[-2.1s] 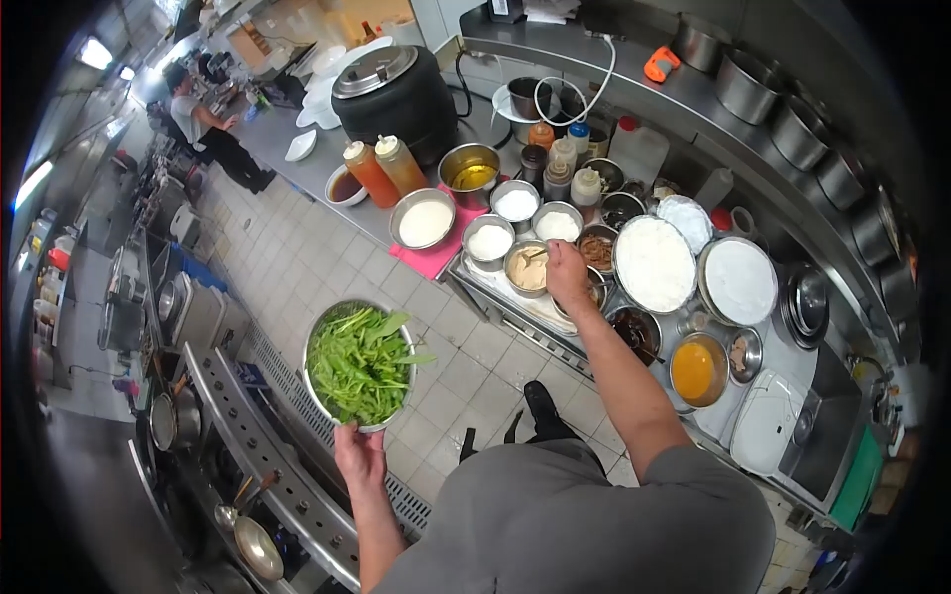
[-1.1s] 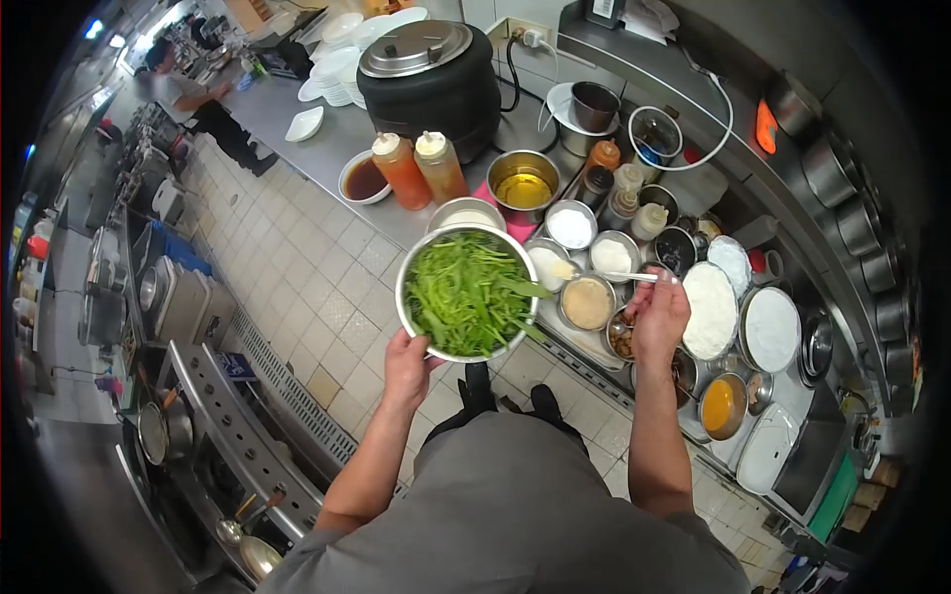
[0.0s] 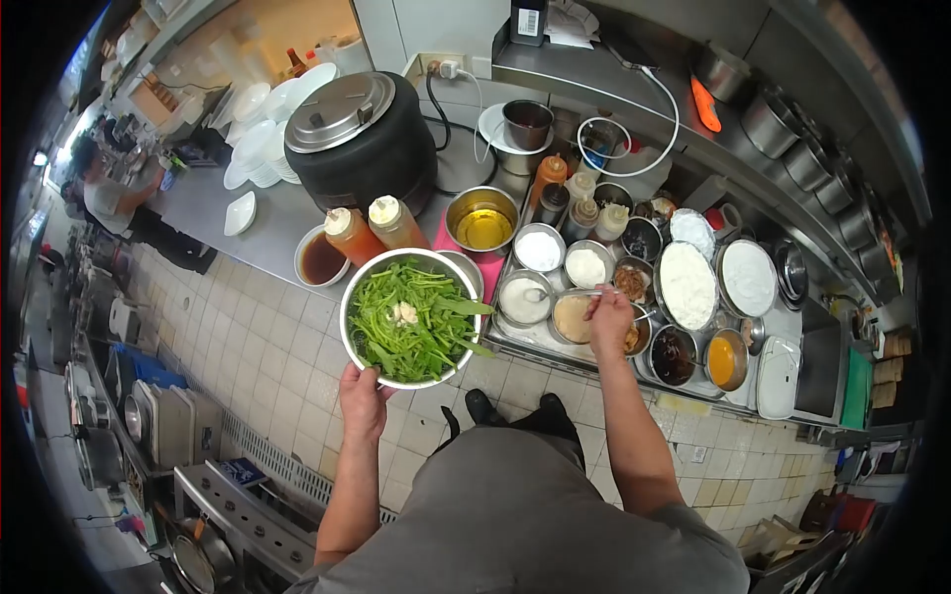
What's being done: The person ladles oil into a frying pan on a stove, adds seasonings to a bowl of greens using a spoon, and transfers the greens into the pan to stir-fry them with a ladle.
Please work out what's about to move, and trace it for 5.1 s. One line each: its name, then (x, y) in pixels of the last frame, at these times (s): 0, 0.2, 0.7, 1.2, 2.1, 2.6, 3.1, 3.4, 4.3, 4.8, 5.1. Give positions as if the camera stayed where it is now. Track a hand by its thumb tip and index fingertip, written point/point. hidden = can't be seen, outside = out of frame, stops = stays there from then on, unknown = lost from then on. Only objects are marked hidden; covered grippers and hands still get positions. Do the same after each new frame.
steel mixing bowl: (412, 318) (437, 308) (443, 301) (405, 335) (490, 393) (504, 388) (526, 365) (573, 318) (593, 283) (490, 446) (461, 552)
leafy greens: (412, 321) (439, 310) (440, 305) (395, 342) (477, 403) (491, 397) (509, 375) (553, 328) (576, 290) (482, 448) (456, 534)
long metal seasoning spoon: (565, 294) (577, 273) (520, 305) (525, 299) stops
small metal condiment spoon: hidden hidden hidden hidden hidden hidden (616, 204) (643, 194) (650, 176) hidden hidden
left hand: (376, 366)/(379, 352) (400, 350)/(404, 339) (403, 345)/(405, 330) (392, 399)/(379, 377) (504, 460)/(496, 445) (523, 454)/(505, 441) (538, 431)/(520, 417) (570, 379)/(560, 363) (580, 337)/(576, 323) (513, 499)/(496, 486) (493, 581)/(481, 575)
right hand: (607, 286)/(595, 288) (625, 267)/(610, 269) (559, 314)/(548, 304) (649, 191)/(644, 187) (612, 187)/(612, 189) (613, 197)/(612, 203) (617, 189)/(617, 192) (646, 175)/(643, 178) (665, 183)/(657, 183) (634, 322)/(633, 322) (608, 329)/(608, 323)

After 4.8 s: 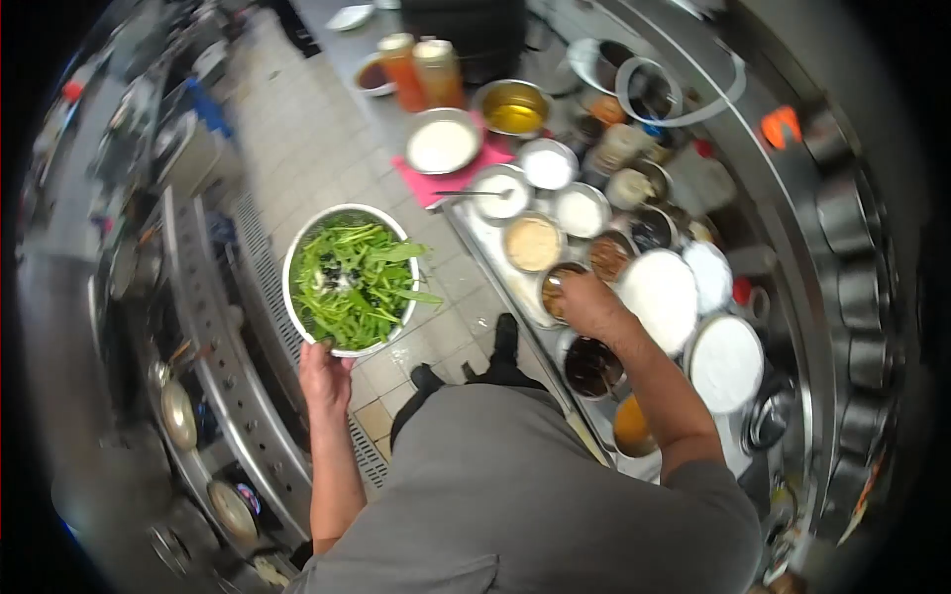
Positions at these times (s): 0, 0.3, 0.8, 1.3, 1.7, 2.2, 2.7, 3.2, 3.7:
steel mixing bowl: (351, 281) (275, 360) (247, 449) (210, 452) (169, 449) (156, 426) (148, 424) (152, 441) (146, 430)
leafy greens: (352, 285) (314, 330) (283, 412) (242, 432) (193, 450) (182, 418) (187, 410) stops
steel ladle with wooden handle: hidden (177, 368) (177, 368) (177, 368) (172, 367) (135, 359) (150, 393) (148, 382) (141, 388)
small brown fried morsel: hidden hidden hidden (212, 458) (170, 452) hidden hidden hidden hidden
left hand: (329, 339)/(329, 318) (280, 410)/(278, 398) (263, 482)/(258, 471) (228, 480)/(225, 473) (182, 471)/(181, 468) (163, 443)/(162, 444) (156, 439)/(154, 439) (161, 459)/(159, 462) (156, 449)/(151, 453)
right hand: (570, 290)/(572, 291) (554, 288)/(559, 284) (258, 429)/(252, 425) (175, 442)/(170, 442) (199, 356)/(199, 343) (161, 335)/(160, 332) (173, 358)/(167, 359) (170, 349)/(164, 351) (161, 361)/(158, 363)

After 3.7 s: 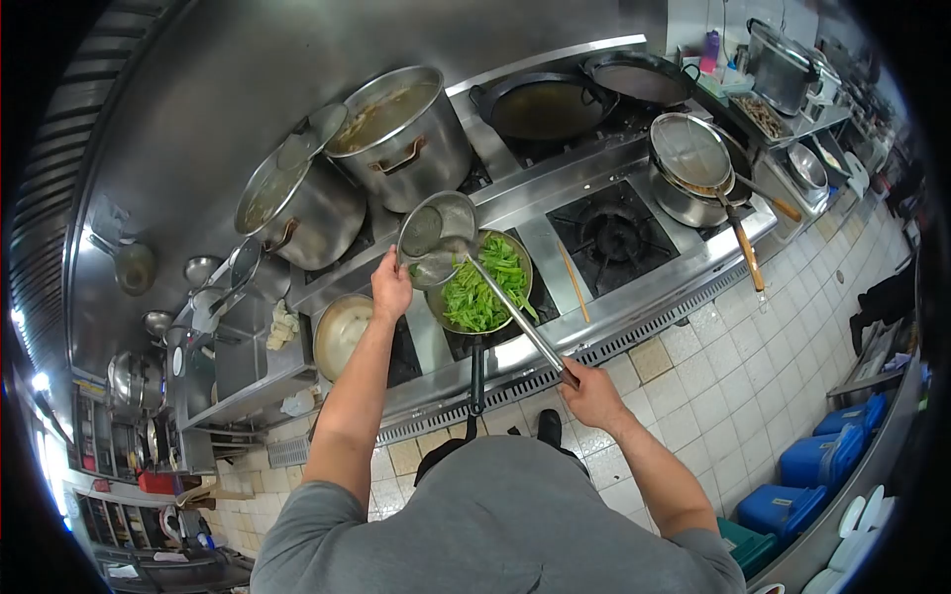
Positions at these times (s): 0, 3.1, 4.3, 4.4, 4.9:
steel ladle with wooden handle: (513, 309) (382, 424) (239, 220) (242, 216) (235, 205)
left hand: (406, 267)/(398, 247) outside (378, 566)/(386, 566) (374, 566)/(382, 566) (350, 556)/(354, 555)
right hand: (563, 386)/(560, 364) (391, 462)/(397, 470) (221, 240)/(224, 240) (221, 231)/(223, 231) (199, 221)/(207, 228)

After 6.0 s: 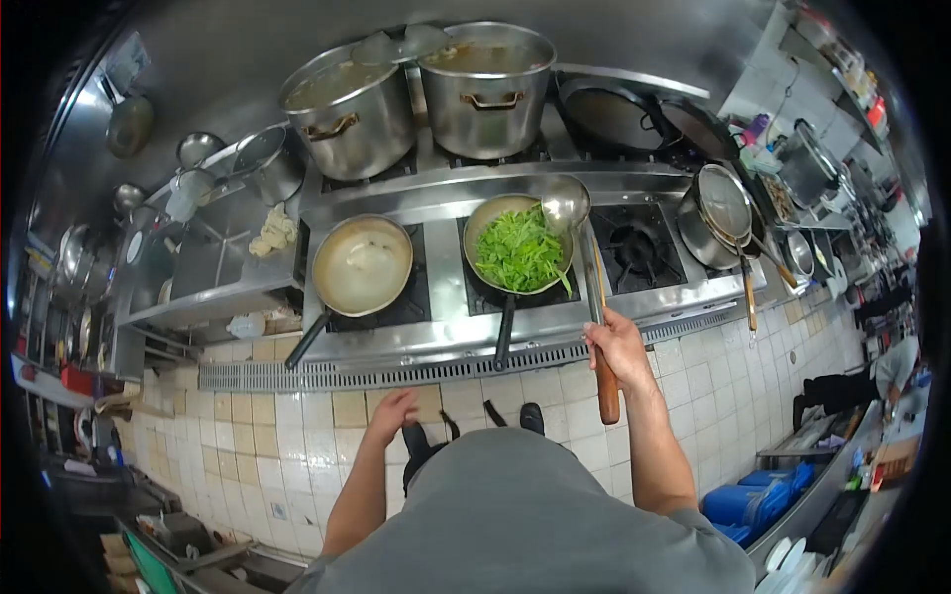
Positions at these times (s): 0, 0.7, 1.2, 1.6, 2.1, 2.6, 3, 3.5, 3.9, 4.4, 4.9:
leafy greens: (519, 249) (517, 251) (510, 247) (511, 249) (500, 256) (509, 257) (507, 257) (516, 262) (518, 255) (520, 247) (512, 260)
steel ladle with wooden handle: (588, 290) (604, 309) (612, 292) (619, 284) (587, 288) (576, 305) (566, 288) (570, 313) (586, 318) (604, 280) (576, 294)
left hand: (413, 394)/(414, 391) (522, 333)/(529, 341) (520, 342)/(525, 345) (519, 350)/(524, 355) (520, 348)/(526, 351) (520, 350)/(523, 353) (520, 356)/(523, 357) stops
right hand: (588, 325)/(587, 328) (627, 353)/(624, 324) (662, 324)/(646, 302) (651, 333)/(646, 303) (605, 344)/(600, 310) (600, 358)/(601, 328) (583, 320)/(578, 294) (606, 368)/(602, 340) (617, 370)/(613, 339) (626, 334)/(626, 302) (603, 346)/(601, 314)

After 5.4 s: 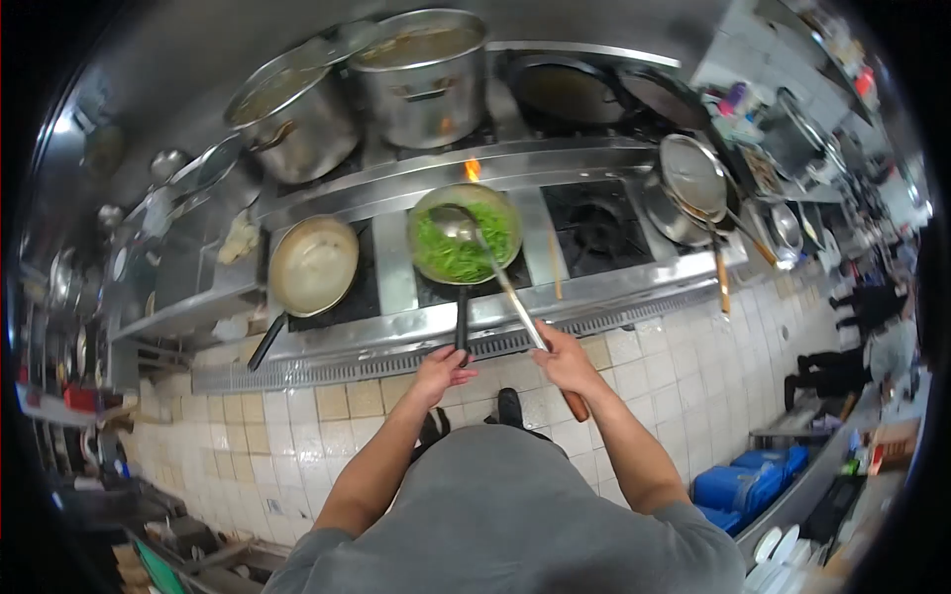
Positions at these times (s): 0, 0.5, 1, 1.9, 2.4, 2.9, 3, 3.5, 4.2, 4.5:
leafy greens: (462, 244) (472, 241) (457, 249) (463, 242) (467, 267) (469, 250) (467, 250) (467, 249) (470, 252) (460, 256)
steel ladle with wooden handle: (513, 296) (520, 290) (515, 278) (493, 276) (556, 317) (516, 326) (513, 328) (517, 314) (531, 292) (524, 300)
frying pan with black handle: (464, 235) (472, 236) (462, 233) (463, 233) (468, 272) (466, 245) (467, 242) (463, 243) (482, 243) (478, 243)
left hand: (460, 352)/(465, 349) (459, 352)/(463, 348) (458, 351)/(465, 349) (457, 350)/(463, 350) (482, 350)/(483, 359) (473, 328)/(477, 335) (471, 318)/(476, 324) (466, 335)/(474, 336) stops
right hand: (533, 346)/(528, 321) (530, 341)/(530, 305) (544, 317)/(538, 289) (527, 318)/(520, 285) (608, 353)/(611, 353) (557, 382)/(561, 371) (554, 386)/(555, 374) (559, 365)/(559, 346) (547, 340)/(547, 329) (534, 344)/(537, 327)

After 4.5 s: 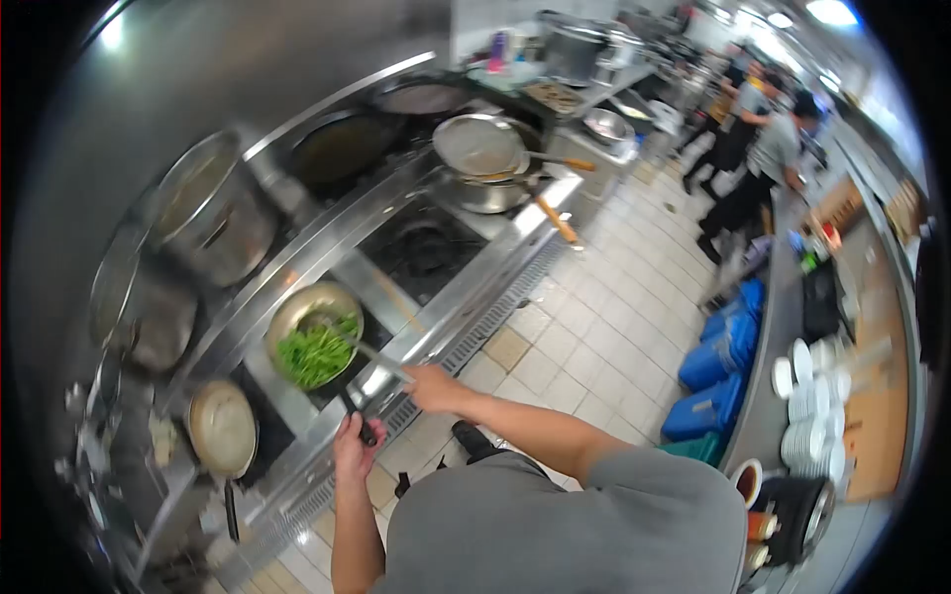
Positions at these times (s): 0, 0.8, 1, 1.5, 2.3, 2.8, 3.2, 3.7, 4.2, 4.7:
leafy greens: (315, 352) (325, 364) (310, 335) (309, 352) (318, 335) (318, 335) (318, 335) (318, 339) (335, 368) (321, 343)
steel ladle with wooden handle: (377, 358) (405, 357) (391, 346) (371, 358) (357, 401) (356, 397) (363, 396) (357, 380) (403, 361) (378, 389)
frying pan with black handle: (315, 336) (314, 366) (314, 352) (301, 347) (307, 334) (305, 334) (301, 339) (300, 345) (315, 373) (303, 344)
left hand: (355, 414)/(361, 413) (363, 418)/(369, 427) (372, 417)/(377, 426) (349, 403)/(355, 410) (354, 400)/(373, 399) (356, 401)/(372, 399) (357, 404)/(375, 403) (353, 405)/(361, 407) (364, 430)/(373, 435) (356, 404)/(363, 409)
right hand: (409, 389)/(404, 372) (459, 345)/(457, 339) (435, 350)/(433, 338) (425, 386)/(419, 366) (407, 327)/(413, 327) (380, 311)/(386, 312) (398, 433)/(388, 411) (404, 402)/(390, 381) (460, 364)/(461, 358) (434, 410)/(430, 397)

